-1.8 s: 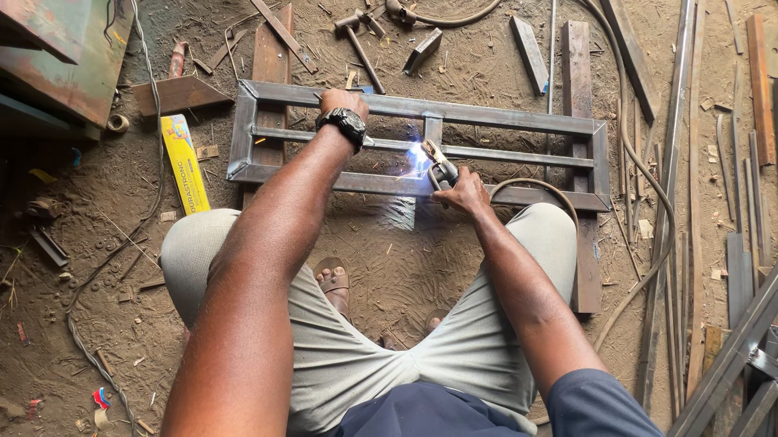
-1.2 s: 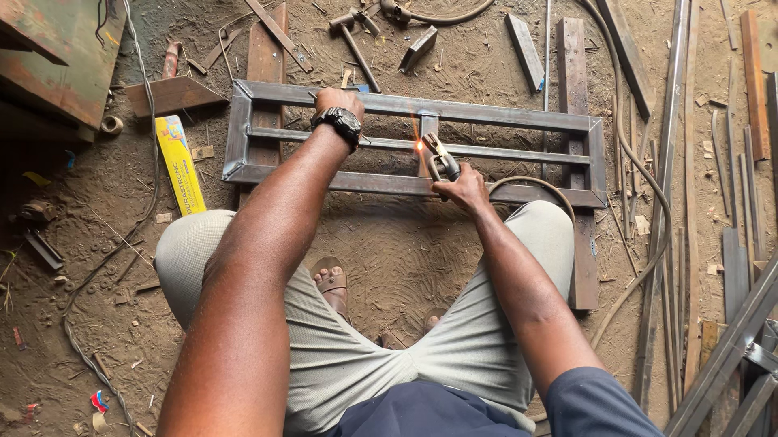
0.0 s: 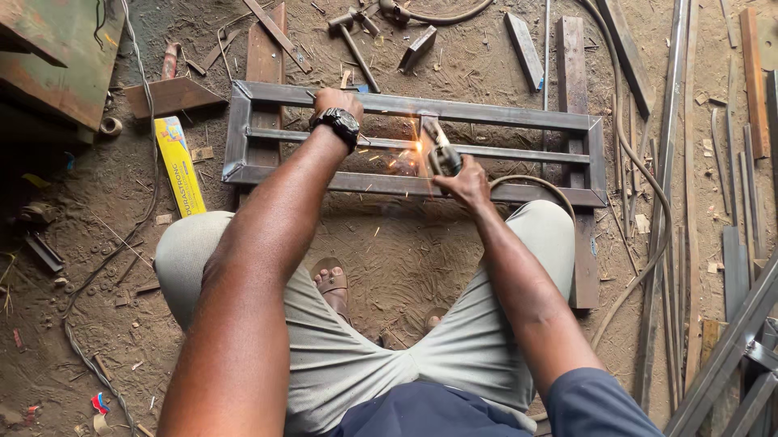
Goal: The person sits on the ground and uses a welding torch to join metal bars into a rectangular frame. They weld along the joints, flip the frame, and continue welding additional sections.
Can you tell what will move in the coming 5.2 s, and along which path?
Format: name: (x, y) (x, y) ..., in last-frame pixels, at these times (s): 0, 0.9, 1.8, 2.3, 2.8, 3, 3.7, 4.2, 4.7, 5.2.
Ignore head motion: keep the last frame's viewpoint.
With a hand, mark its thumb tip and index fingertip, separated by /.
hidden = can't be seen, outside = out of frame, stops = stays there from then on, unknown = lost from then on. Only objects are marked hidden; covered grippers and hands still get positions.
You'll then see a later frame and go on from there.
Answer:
black-handled welding electrode holder: (441, 153) (465, 157) (502, 149) (497, 154) (498, 155) (491, 161) (586, 210) (555, 220) (531, 234) (517, 242)
thin welding rod: hidden (417, 145) (436, 95) (439, 96) (436, 101) (428, 105) (549, 89) (486, 158) (469, 178) (455, 188)
left hand: (354, 111)/(346, 112) (400, 125)/(387, 131) (385, 100)/(379, 107) (387, 101)/(379, 109) (385, 100)/(377, 105) (376, 103)/(374, 103) (500, 58)/(443, 51) (412, 78)/(394, 35) (404, 73)/(390, 58) (428, 96)/(415, 81)
right hand: (433, 178)/(457, 162) (455, 178)/(478, 177) (492, 176)/(497, 169) (489, 181)/(495, 175) (492, 181)/(494, 176) (483, 192)/(491, 178) (581, 242)/(574, 208) (537, 272)/(573, 229) (515, 278)/(553, 232) (503, 286)/(538, 236)

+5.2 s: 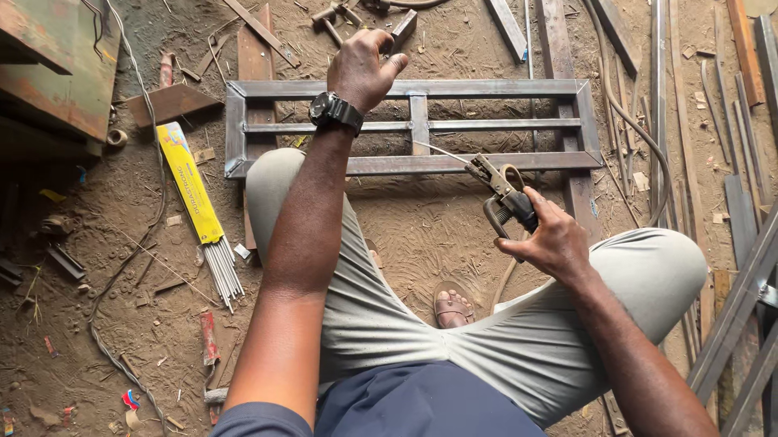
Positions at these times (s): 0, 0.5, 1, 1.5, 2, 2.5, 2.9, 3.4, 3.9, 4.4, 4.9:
black-handled welding electrode holder: (509, 197) (507, 205) (507, 206) (489, 228) (513, 203) stops
thin welding rod: (441, 151) (442, 162) (440, 164) (417, 192) (444, 157) (444, 164) stops
right hand: (500, 243)/(529, 188) (501, 250)/(527, 197) (503, 255)/(529, 198) (500, 272)/(508, 208) (505, 252)/(536, 196) stops

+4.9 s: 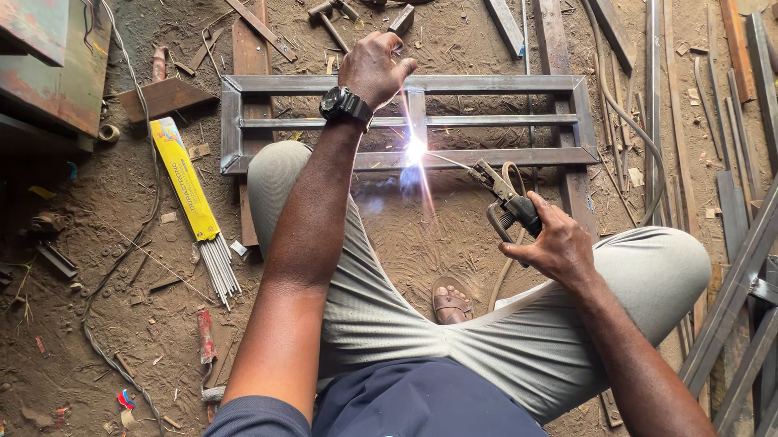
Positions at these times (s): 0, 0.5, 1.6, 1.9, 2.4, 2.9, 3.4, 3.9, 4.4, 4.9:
black-handled welding electrode holder: (512, 202) (513, 202) (513, 201) (514, 200) (513, 199) (513, 197) (535, 183) (508, 201) stops
right hand: (503, 248)/(532, 194) (504, 248)/(533, 195) (503, 246)/(534, 195) (503, 246)/(535, 194) (503, 244)/(534, 193) (504, 242)/(535, 192) (523, 218)/(536, 186) (496, 249)/(532, 188) (498, 253)/(534, 192) (493, 256)/(530, 194)

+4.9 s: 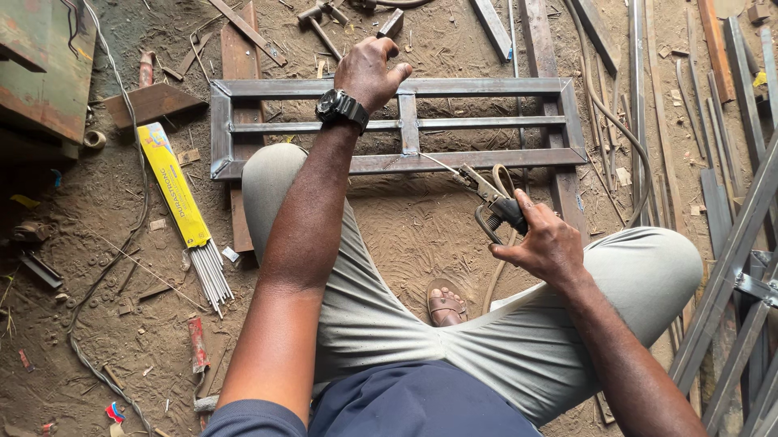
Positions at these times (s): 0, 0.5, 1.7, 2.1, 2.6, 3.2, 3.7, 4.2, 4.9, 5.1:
black-handled welding electrode holder: (500, 204) (501, 202) (501, 201) (501, 201) (550, 169) (729, 193) (651, 150) (618, 137) stops
thin welding rod: (440, 163) (444, 163) (446, 163) (444, 162) (496, 103) (677, 126) (629, 94) (609, 81) (599, 83) (597, 83)
left hand: (409, 68)/(392, 53) (409, 71)/(392, 56) (407, 69)/(392, 54) (410, 68)/(393, 51) (434, 57)/(419, 42) (508, 81)/(498, 63) (537, 87)/(534, 55) (527, 60)/(526, 29) (504, 107)/(499, 80) (497, 110)/(494, 85)
right hand: (487, 255)/(522, 192) (492, 250)/(525, 189) (490, 251)/(523, 189) (489, 250)/(523, 189) (525, 214)/(584, 167) (687, 240)/(762, 206) (618, 178)/(671, 163) (587, 160)/(637, 145) (582, 159)/(639, 142) (580, 156)/(635, 141)

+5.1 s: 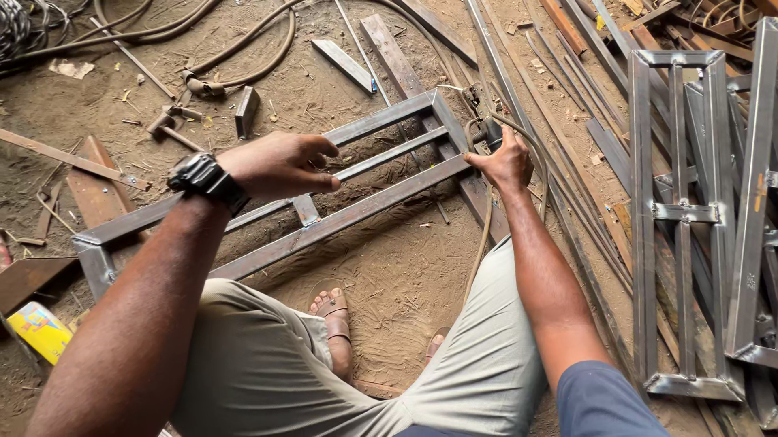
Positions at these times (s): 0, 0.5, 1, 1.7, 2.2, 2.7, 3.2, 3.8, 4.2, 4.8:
left hand: (337, 184)/(333, 152) (343, 191)/(338, 159) (347, 203)/(345, 173) (353, 210)/(352, 180) stops

